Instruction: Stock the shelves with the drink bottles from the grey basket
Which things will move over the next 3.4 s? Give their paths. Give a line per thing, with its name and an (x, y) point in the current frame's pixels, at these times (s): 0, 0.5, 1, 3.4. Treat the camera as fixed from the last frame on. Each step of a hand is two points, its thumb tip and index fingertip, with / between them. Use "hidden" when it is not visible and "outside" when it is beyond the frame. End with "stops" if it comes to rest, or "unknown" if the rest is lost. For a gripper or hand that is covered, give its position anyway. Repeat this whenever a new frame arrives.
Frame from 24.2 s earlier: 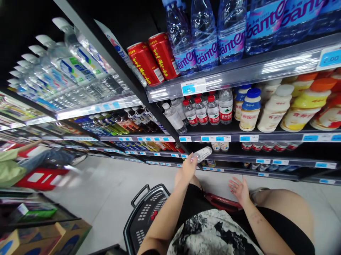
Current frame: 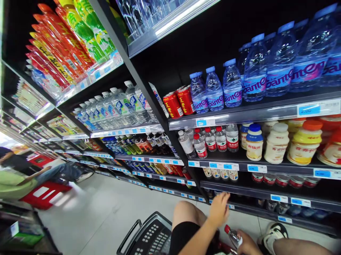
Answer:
red-capped water bottle: hidden (230, 233) (233, 220) (209, 140)
left hand: (226, 208)/(229, 195) (231, 227)/(227, 227) (221, 210)/(222, 213) (213, 140)/(209, 134)

